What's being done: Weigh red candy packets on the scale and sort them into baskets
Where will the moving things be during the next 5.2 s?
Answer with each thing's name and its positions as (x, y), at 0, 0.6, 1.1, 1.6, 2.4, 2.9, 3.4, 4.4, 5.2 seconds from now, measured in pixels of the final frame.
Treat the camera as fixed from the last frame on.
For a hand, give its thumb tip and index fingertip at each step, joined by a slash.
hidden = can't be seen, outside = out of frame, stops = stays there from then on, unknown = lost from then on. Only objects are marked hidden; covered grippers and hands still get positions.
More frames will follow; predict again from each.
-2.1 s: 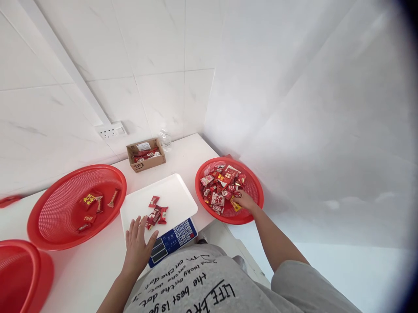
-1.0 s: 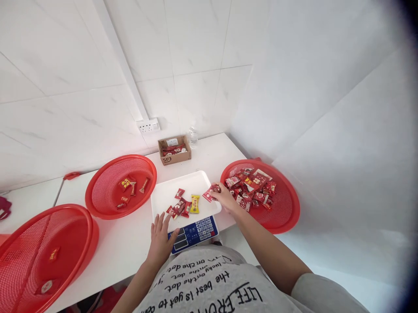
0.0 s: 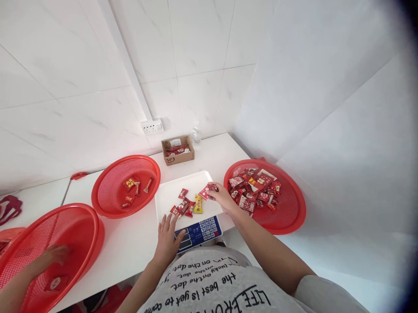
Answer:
bunch of small red candy packets: (184, 205) (184, 205) (184, 205) (184, 205) (184, 205) (184, 205) (184, 205) (185, 193) (188, 195)
red and white candy packet: (205, 193) (189, 223) (183, 229) (199, 223) hidden hidden hidden hidden hidden
dark red candy packet: (212, 187) (196, 216) (193, 193) (194, 182) (198, 180) (212, 209) (201, 215) hidden hidden
left hand: (182, 229)/(178, 216) (188, 220)/(188, 216) (182, 225)/(182, 222) (201, 227)/(201, 221) (195, 188)/(198, 184) (203, 208)/(208, 208) (185, 220)/(185, 216) (196, 207)/(195, 194) (196, 212)/(193, 193)
right hand: (206, 191)/(207, 185) (190, 227)/(183, 214) (193, 202)/(195, 187) (199, 224)/(193, 223) (239, 210)/(241, 197) (224, 209)/(219, 205) (202, 215)/(205, 224) (242, 199)/(238, 203) (233, 203)/(232, 199)

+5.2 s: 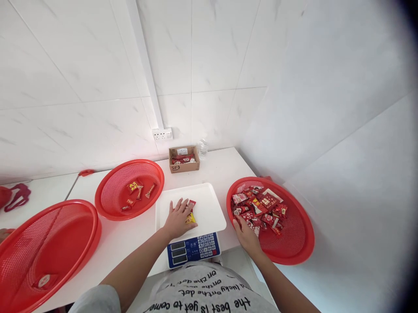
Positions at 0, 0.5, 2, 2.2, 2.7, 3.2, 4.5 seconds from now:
yellow candy packet: (191, 218) (191, 221) hidden hidden (182, 221) stops
red plastic basket: (130, 189) (130, 189) (130, 189) (130, 189) (130, 189) hidden (26, 282)
red plastic basket: (44, 256) (44, 256) (44, 256) (44, 256) (44, 256) (44, 256) (95, 191)
bunch of small red candy packets: (189, 205) (194, 209) (198, 213) (198, 216) (192, 214) stops
left hand: (196, 224)/(194, 204) (197, 226)/(198, 209) (198, 217)/(200, 208) (199, 223)/(200, 217) (153, 203)/(145, 193) unknown

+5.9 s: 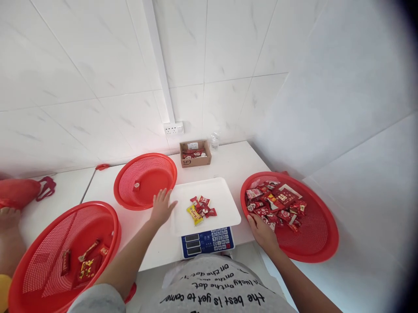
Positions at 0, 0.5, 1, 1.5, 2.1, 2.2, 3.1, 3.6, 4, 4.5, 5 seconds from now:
bunch of small red candy packets: (204, 207) (204, 207) (204, 207) (208, 209) (200, 203) (189, 194) (144, 181) stops
left hand: (175, 201)/(171, 191) (206, 216)/(201, 207) (174, 187)/(169, 188) (212, 208)/(206, 192) (202, 201)/(200, 204) (191, 192)/(189, 196) (163, 199)/(164, 194) (159, 199)/(158, 190) (190, 198)/(188, 191) (196, 205)/(196, 201) (194, 217)/(194, 208)
right hand: (249, 217)/(247, 216) (250, 217)/(248, 215) (250, 217)/(247, 215) (250, 217)/(248, 215) (249, 217)/(247, 216) (249, 218)/(246, 216) (250, 215)/(247, 211) (252, 214)/(253, 201) (262, 212)/(254, 204) (284, 197)/(282, 193) (219, 204)/(218, 194)

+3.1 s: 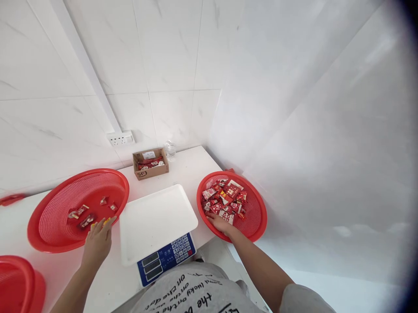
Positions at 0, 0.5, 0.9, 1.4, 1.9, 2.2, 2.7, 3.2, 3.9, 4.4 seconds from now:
dark red candy packet: hidden hidden hidden hidden (167, 207) (158, 210) stops
small orange-red candy packet: hidden hidden hidden hidden (185, 209) (183, 211) (171, 222) stops
left hand: (109, 226)/(112, 218) (102, 227)/(101, 216) (139, 216)/(138, 209) (148, 223)/(149, 217) (148, 236)/(148, 226) (163, 239)/(161, 222) (165, 235)/(166, 222) (176, 224)/(176, 210) stops
right hand: (206, 216)/(204, 213) (208, 215)/(209, 202) (216, 210)/(210, 204) (229, 193)/(228, 190) (174, 214)/(174, 203) (177, 217)/(173, 204) (201, 207)/(198, 199) (220, 210)/(218, 196) (217, 212)/(214, 206) (222, 202)/(226, 191)

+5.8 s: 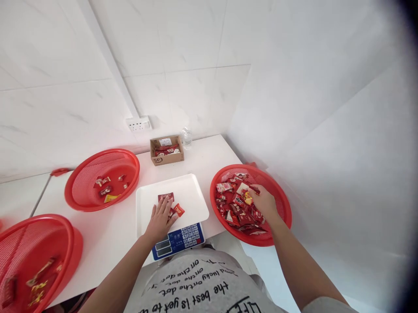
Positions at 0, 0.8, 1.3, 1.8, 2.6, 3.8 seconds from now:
red packet with yellow logo: (248, 197) (186, 205) (184, 200) (178, 206) stops
left hand: (175, 214)/(173, 199) (180, 220)/(177, 202) (184, 210)/(183, 197) (170, 219)/(165, 196) (180, 203)/(171, 190) (169, 221)/(166, 205)
right hand: (250, 189)/(250, 186) (206, 200)/(205, 194) (196, 215)/(190, 199) (205, 200)/(201, 199) (217, 208)/(217, 200) (233, 202)/(230, 196)

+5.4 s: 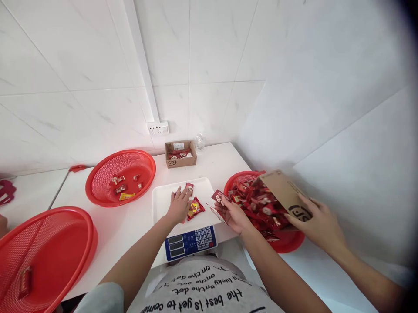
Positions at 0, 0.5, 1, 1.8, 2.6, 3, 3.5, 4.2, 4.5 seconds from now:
red plastic basket: (39, 263) (39, 263) (39, 263) (39, 263) (39, 263) (39, 263) (39, 263) (39, 263) (14, 284)
dark red packet with white label: (189, 189) (186, 192) (182, 196) (182, 196) (182, 196) (182, 196) (188, 195) stops
handful of red candy packets: (219, 202) (224, 207) (219, 203) (212, 197) (246, 187) hidden hidden hidden hidden
left hand: (190, 201)/(192, 192) (183, 195)/(191, 186) (168, 210)/(170, 203) (187, 209)/(181, 195) (183, 211)/(178, 199) (190, 212)/(184, 197) (194, 209)/(192, 195) (139, 214)/(130, 205) (96, 234)/(82, 230)
right hand: (290, 215)/(300, 197) (313, 216)/(319, 194) unknown

